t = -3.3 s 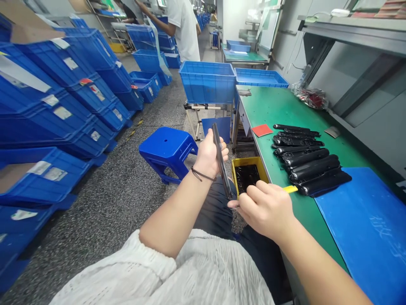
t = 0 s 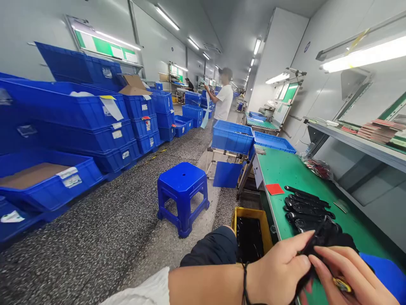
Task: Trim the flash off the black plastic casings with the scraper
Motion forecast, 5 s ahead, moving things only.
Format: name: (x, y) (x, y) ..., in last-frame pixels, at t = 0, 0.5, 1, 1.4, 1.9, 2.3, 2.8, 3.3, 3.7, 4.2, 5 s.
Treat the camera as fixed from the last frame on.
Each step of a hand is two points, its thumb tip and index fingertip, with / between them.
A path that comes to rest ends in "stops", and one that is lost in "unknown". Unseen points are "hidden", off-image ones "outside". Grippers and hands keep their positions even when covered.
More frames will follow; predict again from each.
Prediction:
yellow-handled scraper: hidden (317, 292) (261, 264) (295, 268) (288, 255) (298, 252) (329, 265) (367, 280) (348, 278) (330, 276) (315, 277)
black plastic casing: (315, 250) (292, 254) (242, 216) (250, 227) (254, 228) (271, 252) (270, 266) (274, 275) (275, 265) (274, 245) (266, 225)
left hand: (314, 257)/(325, 242) (287, 252)/(296, 240) (240, 202)/(246, 204) (248, 212)/(252, 212) (254, 216)/(260, 215) (275, 239)/(277, 225) (279, 247)/(282, 237) (283, 255)/(287, 247) (284, 242)/(287, 234) (281, 224)/(284, 219) (271, 204)/(274, 202)

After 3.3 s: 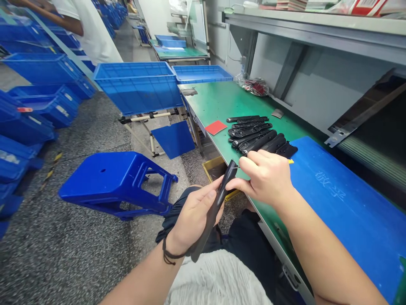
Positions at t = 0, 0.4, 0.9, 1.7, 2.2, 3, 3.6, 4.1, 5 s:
yellow-handled scraper: (287, 163) (274, 170) (259, 179) (248, 187) (251, 177) (233, 184) (218, 196) (269, 175) (222, 191)
black plastic casing: (215, 208) (215, 200) (207, 184) (191, 171) (191, 173) (196, 179) (208, 195) (210, 191) (211, 190)
left hand: (217, 188)/(228, 175) (214, 176)/(224, 164) (204, 160)/(214, 151) (184, 144)/(194, 140) (179, 155)/(184, 157) (184, 167)/(195, 182) (203, 175)/(204, 193) (200, 171)/(205, 192) (206, 184)/(205, 197)
right hand: (223, 182)/(246, 174) (215, 185)/(236, 179) (196, 205)/(220, 191) (180, 238)/(211, 209) (208, 193)/(219, 198) (223, 188)/(213, 174) (197, 214)/(216, 193) (204, 204)/(230, 196) (210, 197)/(228, 189)

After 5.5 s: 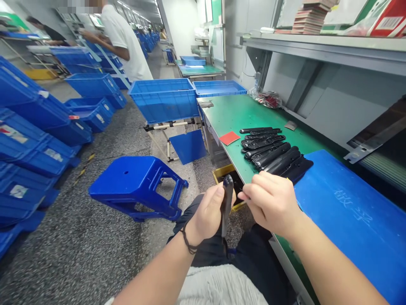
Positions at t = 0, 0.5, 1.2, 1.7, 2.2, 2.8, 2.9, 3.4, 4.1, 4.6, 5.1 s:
yellow-handled scraper: (264, 196) (292, 187) (280, 190) (271, 194) (265, 198) (243, 189) (235, 199) (245, 201) (234, 214) (287, 193) (285, 192)
black plastic casing: (226, 206) (231, 221) (225, 209) (217, 192) (202, 179) (197, 178) (203, 179) (222, 193) (217, 202) (219, 200) (220, 200)
left hand: (223, 185)/(230, 203) (228, 195)/(237, 218) (219, 168)/(227, 194) (204, 153)/(214, 183) (181, 145)/(195, 166) (173, 163)/(184, 169) (177, 163)/(188, 169) (211, 183)/(215, 190) (209, 190)/(208, 199) (210, 186)/(211, 203) (210, 185)/(209, 200)
right hand: (242, 192)/(250, 200) (231, 201)/(250, 199) (219, 213)/(236, 201) (212, 219)/(231, 211) (207, 229)/(228, 217) (239, 198)/(236, 179) (224, 203)/(225, 188) (231, 201)/(233, 196) (216, 230)/(242, 219) (219, 224)/(247, 218) (219, 223)/(244, 210)

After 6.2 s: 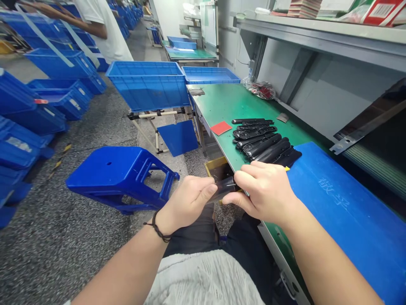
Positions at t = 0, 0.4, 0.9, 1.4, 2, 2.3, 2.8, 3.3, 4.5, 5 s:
yellow-handled scraper: (286, 169) (289, 164) (286, 172) (278, 161) (270, 150) (261, 161) (296, 160) (260, 163) hidden hidden
black plastic casing: (219, 189) (220, 190) (221, 202) (217, 200) (224, 196) (228, 189) (229, 190) (232, 182) hidden hidden
left hand: (218, 183)/(203, 201) (220, 180)/(210, 206) (225, 175)/(225, 218) (219, 167)/(224, 203) (227, 171)/(228, 206) (229, 172)/(229, 197) (230, 175)/(227, 204) (233, 174)/(229, 197) unknown
right hand: (220, 195)/(246, 191) (222, 193)/(249, 187) (226, 180)/(246, 184) (236, 169)/(241, 174) (255, 155)/(257, 152) (242, 162)/(245, 166) (236, 179)/(255, 175) (240, 169)/(246, 170) outside outside

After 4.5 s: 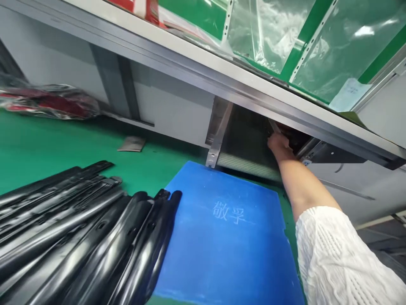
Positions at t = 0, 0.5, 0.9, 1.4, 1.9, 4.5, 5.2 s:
right hand: (263, 138)/(268, 136) (272, 147)/(278, 145) unknown

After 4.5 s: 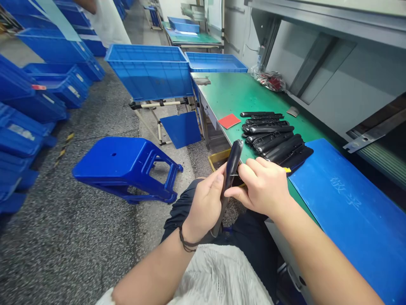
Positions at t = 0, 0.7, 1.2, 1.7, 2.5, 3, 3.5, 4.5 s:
yellow-handled scraper: (285, 170) (273, 175) (271, 177) (258, 184) (229, 183) (238, 192) (268, 181) hidden
black plastic casing: (227, 186) (221, 174) (216, 176) (202, 161) (193, 161) (218, 185) (214, 197) (219, 195)
left hand: (224, 171)/(232, 164) (216, 156)/(229, 153) (212, 153)/(225, 164) (193, 143)/(207, 139) (190, 147)/(193, 147) (207, 174)/(218, 180) (215, 186)/(212, 197) (221, 177)/(223, 195)
right hand: (222, 191)/(244, 182) (211, 200)/(231, 188) (208, 201)/(228, 190) (195, 224)/(221, 204) (222, 191)/(220, 170) (220, 194)/(225, 190) (206, 229)/(231, 206) (240, 174)/(245, 169)

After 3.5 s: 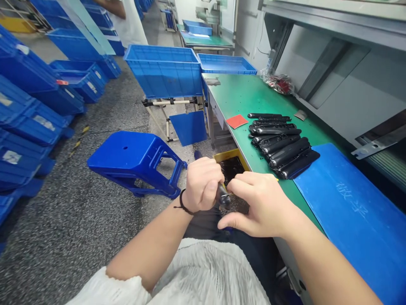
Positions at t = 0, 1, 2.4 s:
yellow-handled scraper: (275, 179) hidden (250, 182)
black plastic casing: (221, 191) (225, 190) (232, 197)
left hand: (222, 181)/(219, 192) (229, 173)/(229, 191) (234, 185)/(234, 201)
right hand: (214, 220)/(237, 202) (248, 171)/(252, 167) (234, 192)/(248, 189)

